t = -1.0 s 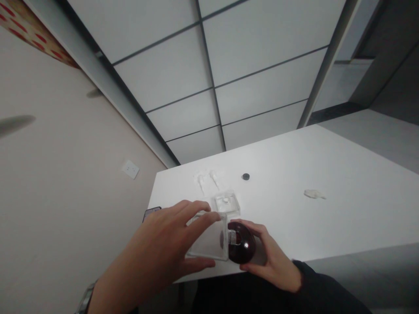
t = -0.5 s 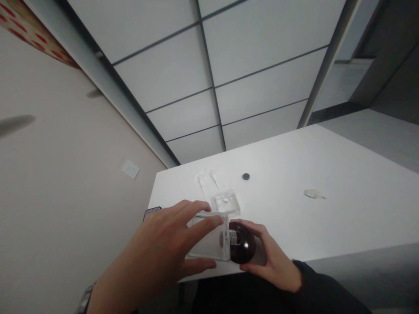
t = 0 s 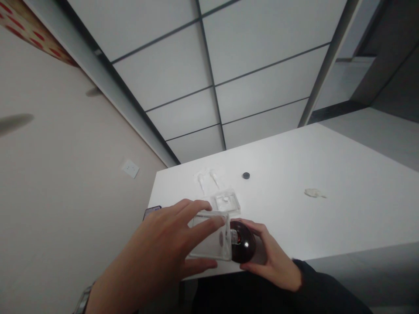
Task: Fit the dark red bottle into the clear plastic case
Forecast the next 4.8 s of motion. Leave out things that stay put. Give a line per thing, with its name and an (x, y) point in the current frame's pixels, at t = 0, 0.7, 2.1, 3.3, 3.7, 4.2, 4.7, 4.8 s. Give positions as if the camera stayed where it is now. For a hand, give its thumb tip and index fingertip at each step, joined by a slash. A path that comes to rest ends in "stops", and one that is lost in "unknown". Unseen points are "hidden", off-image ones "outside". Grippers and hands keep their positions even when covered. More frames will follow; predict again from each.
dark red bottle: (246, 243) (247, 243) (248, 244) (249, 245) (250, 245) (252, 245) stops
clear square plastic bottle: (210, 235) (214, 236) (217, 235) (225, 238) (228, 239) (233, 239) (239, 239) (239, 239)
left hand: (205, 258)/(219, 220) (210, 257)/(224, 225) (211, 256)/(232, 225) (219, 260)/(238, 226) (222, 256)/(241, 225) (225, 243)/(240, 227) (227, 236)/(242, 228) (227, 236)/(241, 229)

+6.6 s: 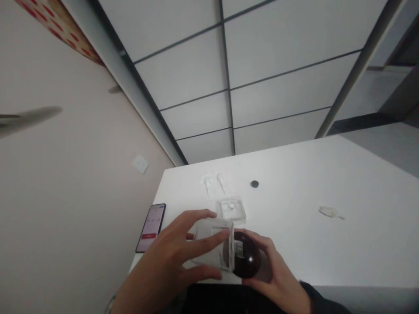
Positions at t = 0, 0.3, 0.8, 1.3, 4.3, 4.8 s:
clear square plastic bottle: (213, 244) (212, 244) (209, 246) (209, 252) hidden hidden
left hand: (213, 266)/(227, 234) (202, 270)/(200, 222) (201, 262)/(197, 229) (207, 253)/(198, 224) unknown
right hand: (241, 279)/(242, 233) (245, 283)/(246, 235) (244, 288)/(246, 236) (243, 287)/(246, 235) (240, 281)/(242, 233) unknown

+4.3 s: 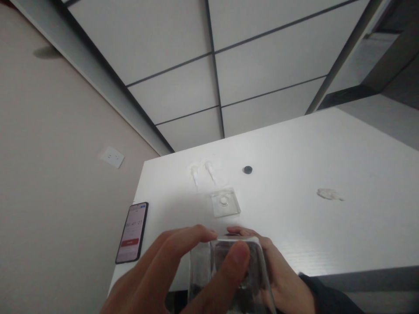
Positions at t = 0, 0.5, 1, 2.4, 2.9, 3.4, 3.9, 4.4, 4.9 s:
dark red bottle: hidden hidden (255, 263) (238, 255) (238, 253) (237, 256) (238, 254) (241, 258) (240, 253)
clear square plastic bottle: (225, 203) (225, 203) (225, 203) (225, 203) (225, 203) (225, 203) (224, 202) (177, 239) (191, 250)

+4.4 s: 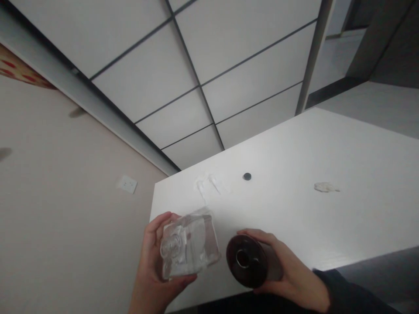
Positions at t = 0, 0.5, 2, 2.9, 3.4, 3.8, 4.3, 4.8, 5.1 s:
clear square plastic bottle: (190, 244) (205, 256) (202, 256) stops
left hand: (194, 262)/(170, 214) (204, 275)/(187, 232) (216, 275)/(208, 224) (208, 272)/(212, 225) (205, 270)/(213, 224) (204, 272)/(212, 225) (206, 271)/(213, 229) (204, 272)/(213, 230) (203, 275)/(214, 230)
right hand: (252, 293)/(242, 234) (252, 285)/(243, 232) (247, 278)/(239, 232) stops

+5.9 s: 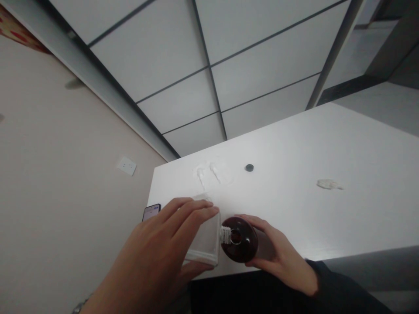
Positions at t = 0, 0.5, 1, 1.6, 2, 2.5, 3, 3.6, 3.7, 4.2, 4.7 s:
clear square plastic bottle: (202, 235) (203, 236) (205, 236) (207, 236) (209, 236) (213, 237) (217, 238) (221, 239) (222, 239) (226, 239) (229, 240)
left hand: (199, 258)/(217, 214) (200, 251)/(217, 213) (201, 244)/(219, 214) (205, 242)/(222, 214) (207, 237)/(225, 217) (206, 237)/(226, 218) (204, 235)/(229, 217) (213, 238)/(236, 219) (218, 243)/(237, 221) (226, 247)/(234, 242) (240, 263)/(244, 237)

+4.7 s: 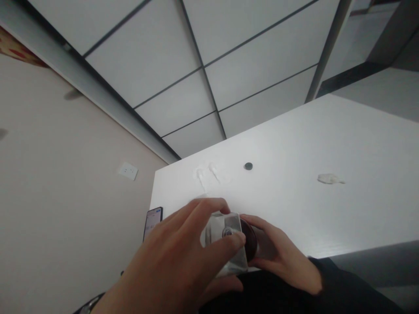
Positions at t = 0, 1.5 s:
dark red bottle: (252, 242) (263, 249)
clear square plastic bottle: (225, 242) (240, 237)
left hand: (237, 265)/(240, 238) (242, 238)/(268, 220)

